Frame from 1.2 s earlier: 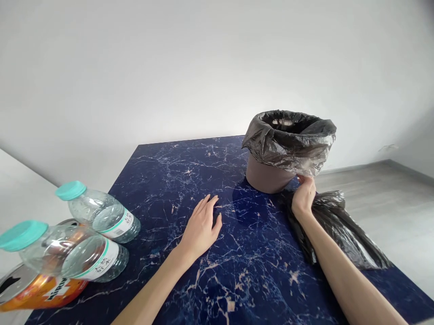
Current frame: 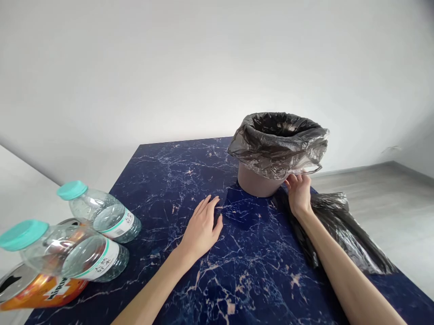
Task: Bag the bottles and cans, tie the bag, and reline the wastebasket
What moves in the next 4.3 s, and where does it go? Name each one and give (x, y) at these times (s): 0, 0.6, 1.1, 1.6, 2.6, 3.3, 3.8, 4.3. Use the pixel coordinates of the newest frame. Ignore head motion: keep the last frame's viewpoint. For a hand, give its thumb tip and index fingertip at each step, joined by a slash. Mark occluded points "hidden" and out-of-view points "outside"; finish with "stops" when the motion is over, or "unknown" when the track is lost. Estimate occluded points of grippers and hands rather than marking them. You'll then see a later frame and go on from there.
small mauve wastebasket: (270, 161) (261, 162) (250, 168) (237, 176) (215, 208) (212, 203) (208, 195) (208, 195)
black plastic bin liner: (279, 144) (266, 146) (253, 155) (237, 165) (212, 205) (216, 204) (222, 202) (222, 202)
left hand: (221, 216)/(222, 198) (221, 215)/(223, 198) (221, 215)/(222, 197) (212, 207)/(207, 193) unknown
right hand: (304, 168)/(288, 167) (294, 172)/(283, 168) unknown

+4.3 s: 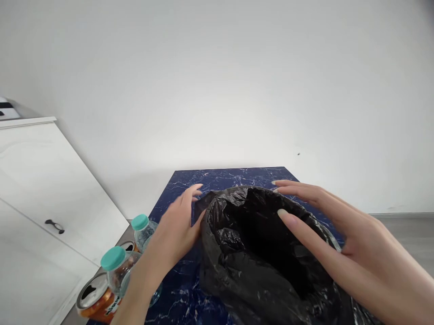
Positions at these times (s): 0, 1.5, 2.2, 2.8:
clear water bottle with teal cap: hidden (255, 243) (319, 191) (297, 199)
left hand: (215, 212)/(203, 187) (230, 288)/(197, 213) (249, 263)/(219, 186) (240, 310)/(213, 183)
right hand: (286, 217)/(278, 191) (296, 234)/(272, 197) (275, 215)/(328, 164) (268, 223)/(334, 148)

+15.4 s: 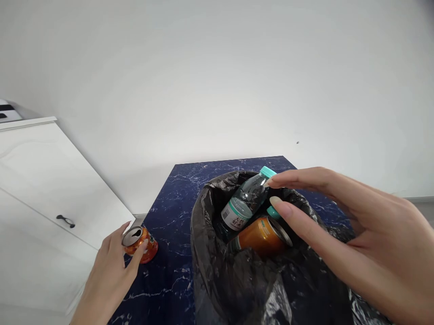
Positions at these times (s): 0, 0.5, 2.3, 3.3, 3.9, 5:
black plastic bin liner: (263, 254) (263, 254) (263, 254) (263, 245) (252, 241) (233, 232)
orange Mirinda can: (140, 245) (136, 221) (236, 219) stops
left hand: (144, 236)/(130, 223) (143, 221)/(119, 208) (171, 192)/(181, 206) (204, 184)/(203, 184) (203, 177)/(197, 170) unknown
right hand: (277, 205)/(270, 187) (281, 204)/(272, 187) (285, 191)/(277, 176) (277, 169)/(270, 180) (277, 164)/(274, 162) (351, 159)/(362, 164)

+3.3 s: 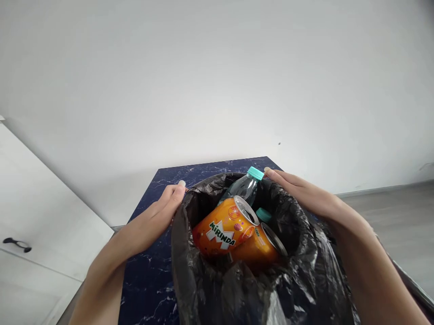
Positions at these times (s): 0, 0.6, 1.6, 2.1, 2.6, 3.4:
black plastic bin liner: (254, 255) (244, 253) (222, 244) (218, 241) (223, 223) (237, 238)
left hand: (188, 191)/(188, 190) (185, 183)/(179, 176) unknown
right hand: (263, 171)/(257, 183) (264, 165)/(260, 163) (340, 156)/(354, 161) unknown

